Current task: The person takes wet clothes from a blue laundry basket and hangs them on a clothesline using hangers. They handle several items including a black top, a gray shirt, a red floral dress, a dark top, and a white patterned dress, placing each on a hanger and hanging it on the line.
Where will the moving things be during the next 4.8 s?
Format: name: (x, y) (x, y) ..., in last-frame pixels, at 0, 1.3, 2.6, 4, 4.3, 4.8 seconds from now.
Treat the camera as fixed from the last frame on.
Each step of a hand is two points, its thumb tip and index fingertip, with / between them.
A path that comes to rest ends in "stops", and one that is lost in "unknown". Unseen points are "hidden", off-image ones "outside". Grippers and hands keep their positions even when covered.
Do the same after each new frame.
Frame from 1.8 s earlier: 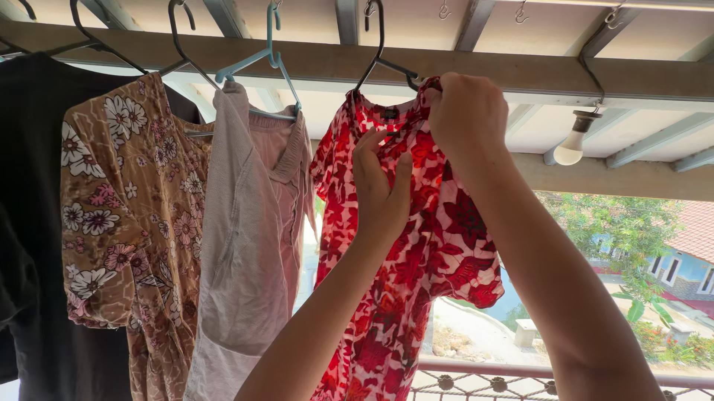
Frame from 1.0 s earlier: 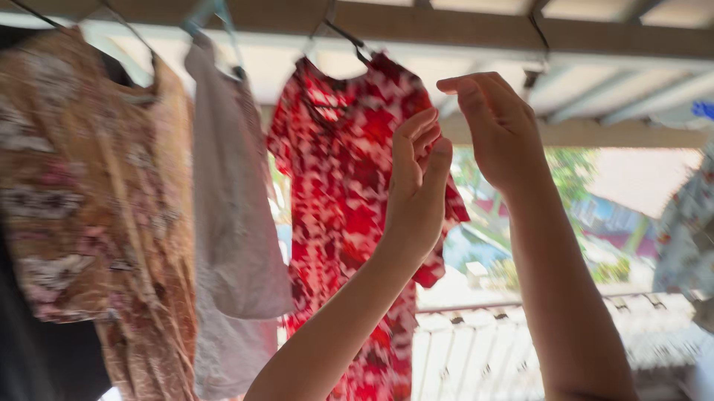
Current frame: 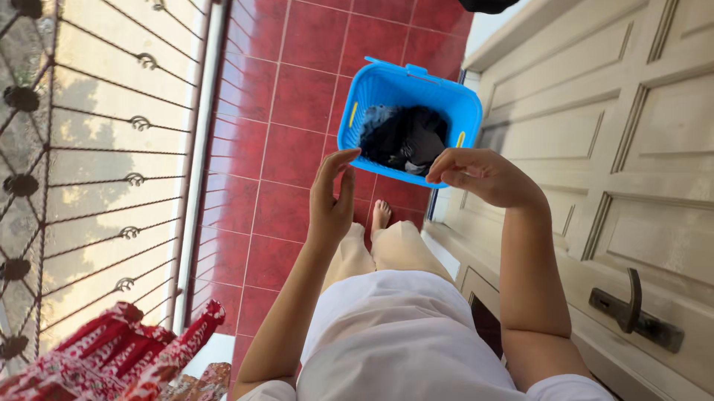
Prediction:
small dark brown pants: (404, 131) (411, 139) (460, 160) (430, 127) (479, 134) (456, 152)
left hand: (350, 167)/(355, 149) (366, 159)/(361, 153) (414, 138)/(424, 129) (337, 53)/(333, 0) (308, 57)/(341, 61) (328, 115)/(352, 110)
right hand: (443, 178)/(434, 179) (423, 166)/(423, 162) (540, 140)/(531, 129) (651, 115)/outside outside (668, 82)/(624, 111)

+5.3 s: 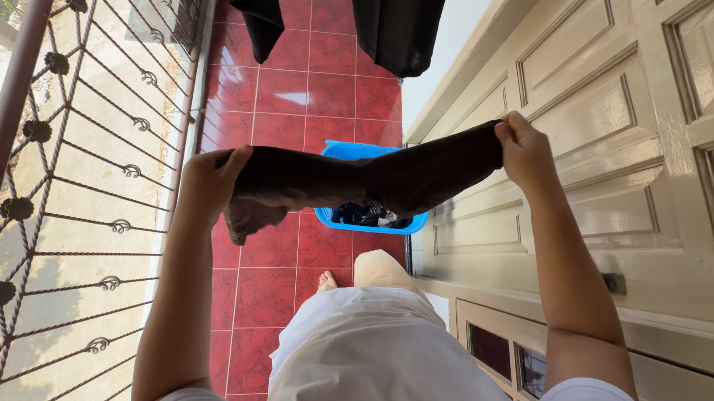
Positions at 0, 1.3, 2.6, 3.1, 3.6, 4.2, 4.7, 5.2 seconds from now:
small dark brown pants: (363, 182) (20, 221) outside outside outside outside outside outside
left hand: (251, 151)/(251, 160) outside unknown
right hand: (502, 130)/(501, 134) outside unknown

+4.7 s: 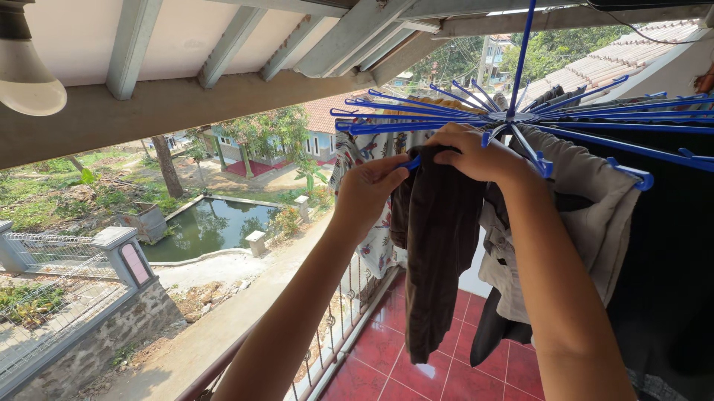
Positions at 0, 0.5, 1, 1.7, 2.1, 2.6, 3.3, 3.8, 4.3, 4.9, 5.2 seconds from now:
small dark brown pants: (437, 234) (449, 244) (450, 251) (419, 252) (408, 246) (380, 347) stops
left hand: (401, 170)/(404, 158) (417, 183)/(423, 164) (412, 188)/(412, 174) (423, 192)/(411, 170) (406, 198)/(380, 162) (430, 294)/(413, 261) outside outside outside outside outside
right hand: (430, 159)/(422, 142) (449, 180)/(433, 163) (446, 182)/(439, 168) (463, 187)/(480, 157) (468, 180)/(474, 144) (453, 261)/(464, 222) outside outside outside outside outside

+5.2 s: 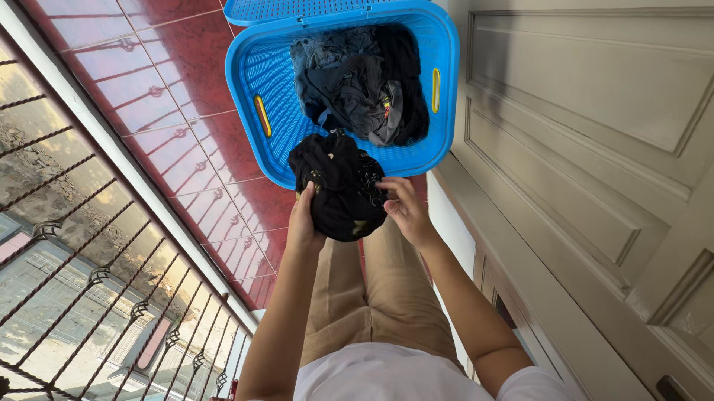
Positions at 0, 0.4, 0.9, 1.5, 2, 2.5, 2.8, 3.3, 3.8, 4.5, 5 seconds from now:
black floral dress: (338, 187) (332, 163) (415, 187) (395, 302) outside outside outside hidden hidden hidden hidden
left hand: (311, 185)/(321, 173) (265, 193)/(271, 171) (274, 191)/(285, 165) (324, 329)/(342, 280) (292, 335)/(258, 300) outside unknown
right hand: (378, 206)/(376, 193) (425, 200)/(435, 190) (532, 247)/(550, 250) (448, 319)/(450, 290) outside unknown

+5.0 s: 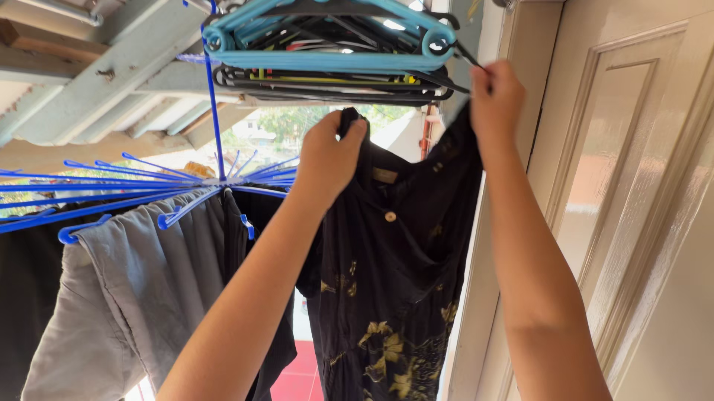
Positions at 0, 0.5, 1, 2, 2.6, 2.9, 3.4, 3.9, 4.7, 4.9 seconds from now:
black floral dress: (385, 267) outside outside outside outside outside hidden hidden hidden hidden
black plastic hanger: (430, 61) (489, 223) outside outside outside outside hidden hidden hidden hidden
left hand: (363, 121)/(358, 123) (379, 302)/(381, 301) (313, 400)/outside outside outside outside unknown
right hand: (476, 68)/(486, 74) (557, 345)/(551, 339) outside outside outside outside outside unknown

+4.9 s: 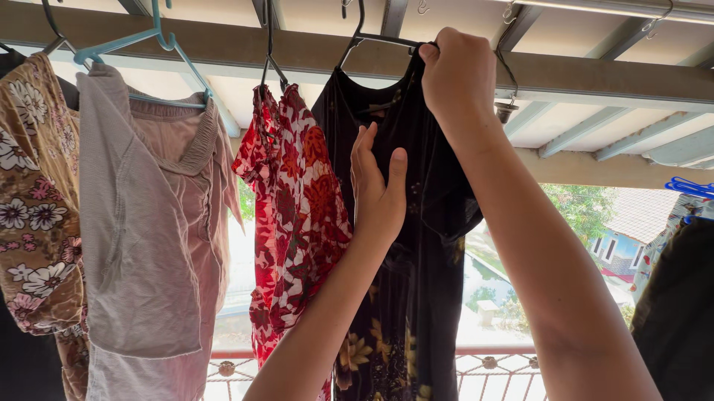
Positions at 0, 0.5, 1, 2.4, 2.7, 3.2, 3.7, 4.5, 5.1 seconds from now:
black floral dress: (413, 256) (387, 260) outside stops
black plastic hanger: (361, 40) (351, 53) (337, 60) hidden hidden hidden hidden hidden hidden
left hand: (400, 150)/(371, 125) (420, 158)/(395, 127) (424, 192)/(411, 145) outside outside outside outside outside outside
right hand: (425, 43)/(443, 67) (402, 76)/(410, 69) (409, 92)/(420, 89) outside outside outside outside unknown

